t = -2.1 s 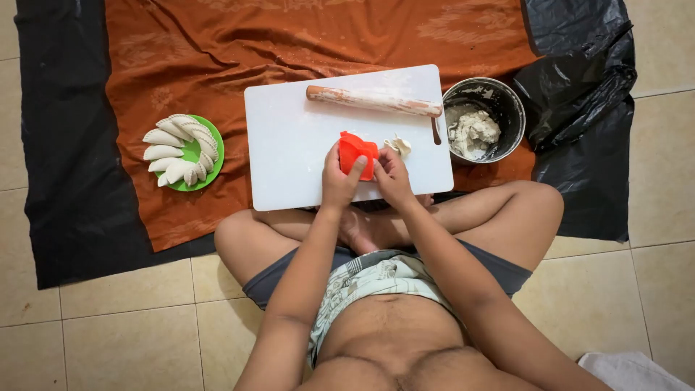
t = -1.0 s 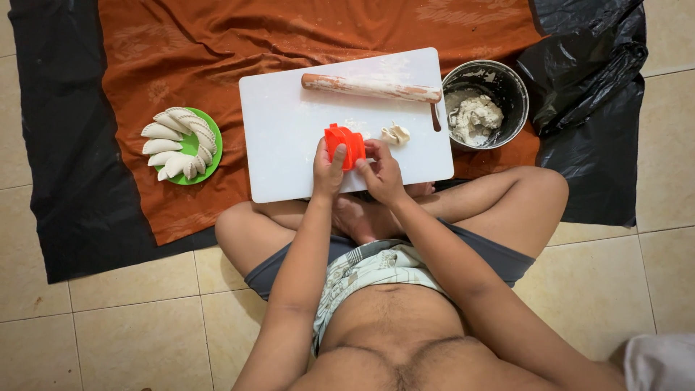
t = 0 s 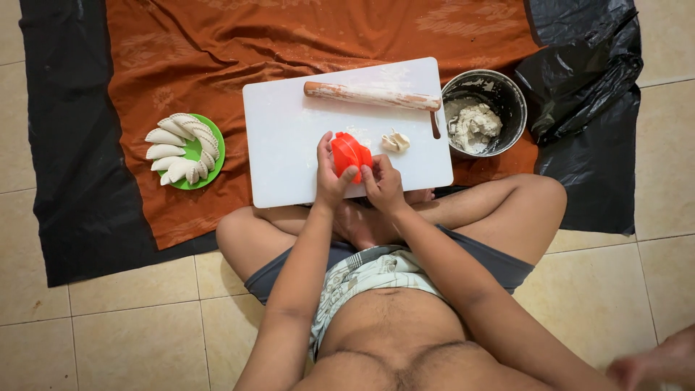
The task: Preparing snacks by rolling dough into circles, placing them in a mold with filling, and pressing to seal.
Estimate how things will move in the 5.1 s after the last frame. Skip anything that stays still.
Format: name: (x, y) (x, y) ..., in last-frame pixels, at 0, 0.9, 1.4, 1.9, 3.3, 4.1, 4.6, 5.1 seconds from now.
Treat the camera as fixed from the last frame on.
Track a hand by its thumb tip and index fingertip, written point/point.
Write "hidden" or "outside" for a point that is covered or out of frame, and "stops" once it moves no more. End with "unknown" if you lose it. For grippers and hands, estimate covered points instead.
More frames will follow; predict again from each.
red plastic dumpling mold: (350, 155) (354, 145) (353, 145) (344, 153) (327, 145) (305, 137) (269, 121) (273, 113)
crimped white dumpling: hidden (358, 148) (358, 147) (221, 184) (157, 148) (165, 155) stops
left hand: (359, 169)/(331, 134) (374, 169)/(347, 138) (367, 164)/(356, 140) (221, 178)/(208, 173) (152, 150)/(145, 152) (292, 137)/(285, 127) (271, 141)/(239, 129) (327, 153)/(317, 139)
right hand: (363, 166)/(366, 167) (372, 162)/(376, 157) (369, 163)/(373, 155) (372, 165)/(376, 149) (357, 162)/(364, 148) (379, 158)/(382, 146) (368, 147)/(362, 145) (467, 125)/(471, 108)

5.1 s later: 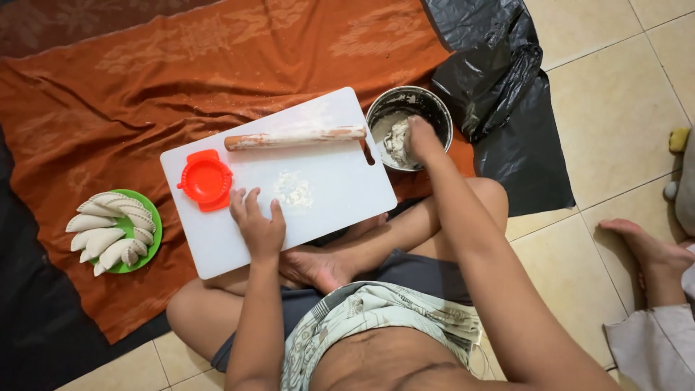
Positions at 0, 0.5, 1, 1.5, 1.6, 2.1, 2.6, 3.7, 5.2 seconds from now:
right hand: (408, 137)/(409, 119) (405, 134)/(404, 132) (391, 131)/(387, 123) (383, 135)/(385, 134) (384, 127)/(388, 129) (383, 133)/(383, 134) (382, 139)/(379, 138) (378, 141)/(372, 133) (385, 146)/(377, 139)

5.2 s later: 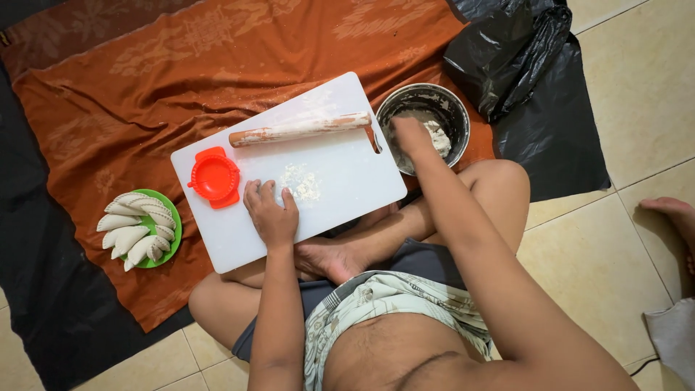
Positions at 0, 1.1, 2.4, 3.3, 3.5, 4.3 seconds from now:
small dough ball: hidden (409, 124) (366, 184) hidden hidden hidden
left hand: (285, 190)/(274, 184) (285, 191)/(275, 186) (294, 188)/(285, 184) (275, 176)/(295, 207) (266, 183)/(298, 189) (284, 185)/(298, 181)
right hand: (399, 138)/(391, 130) (414, 100)/(407, 113) (349, 151)/(358, 163) (318, 207)/(305, 199) (294, 235)/(278, 210) (297, 202)/(305, 185)

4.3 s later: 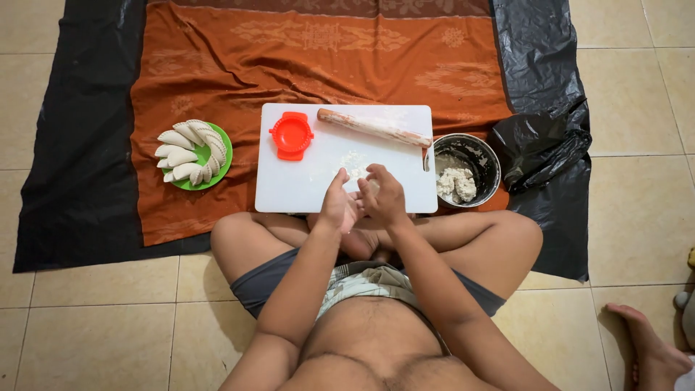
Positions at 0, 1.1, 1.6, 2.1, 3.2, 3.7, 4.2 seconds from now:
small dough ball: hidden (396, 196) (416, 201) (348, 183) (380, 183) (348, 177) hidden
white cutting board: (346, 159) (354, 163) (377, 165) (349, 158) stops
left hand: (342, 169)/(347, 175) (293, 181)/(262, 172) (314, 181)/(288, 167) (362, 170)/(363, 186) (369, 182)/(365, 166) (345, 150)/(352, 181) (345, 155)/(359, 149)
right hand: (359, 180)/(369, 170) (378, 191)/(391, 186) (428, 179)/(428, 180) (394, 196)/(378, 177) (405, 162)/(383, 165) (390, 185)/(371, 166) (379, 160)/(367, 170)

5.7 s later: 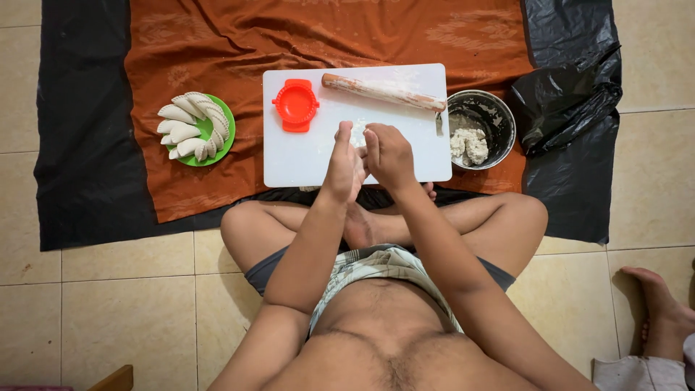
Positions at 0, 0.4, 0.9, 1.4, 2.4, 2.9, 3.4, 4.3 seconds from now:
small dough ball: hidden hidden (340, 145) (355, 154) (352, 142) (364, 142) (374, 141) hidden
left hand: (343, 120)/(350, 120) (353, 131)/(363, 125) (325, 121)/(350, 151) (337, 122)/(347, 124) (352, 116)/(354, 150) (335, 117)/(343, 118) (366, 144)/(366, 127) (367, 141)/(370, 133)
right hand: (368, 132)/(363, 135) (376, 128)/(380, 136) (398, 150)/(372, 136) (360, 137)/(357, 142) (384, 155)/(368, 123) (357, 128)/(359, 142) (404, 128)/(385, 119) (373, 153)/(380, 149)

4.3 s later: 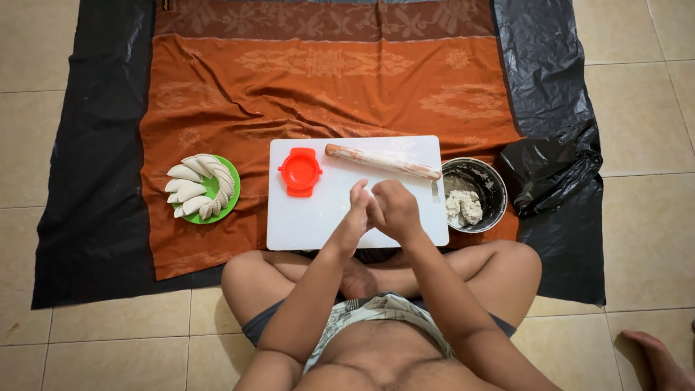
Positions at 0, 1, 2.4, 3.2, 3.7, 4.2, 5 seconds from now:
small dough ball: hidden (348, 207) (343, 206) (377, 211) (337, 210) stops
left hand: (363, 186)/(364, 180) (342, 183)/(352, 210) (349, 191)/(354, 212) (368, 202)/(371, 195) (337, 187)/(340, 213) (344, 195)/(352, 190) (334, 188)/(339, 210)
right hand: (368, 197)/(374, 194) (374, 218)/(358, 206) (392, 217)/(363, 202) (385, 192)/(373, 210) (364, 217)/(356, 196) (369, 192)/(358, 197) (362, 214)/(357, 208)

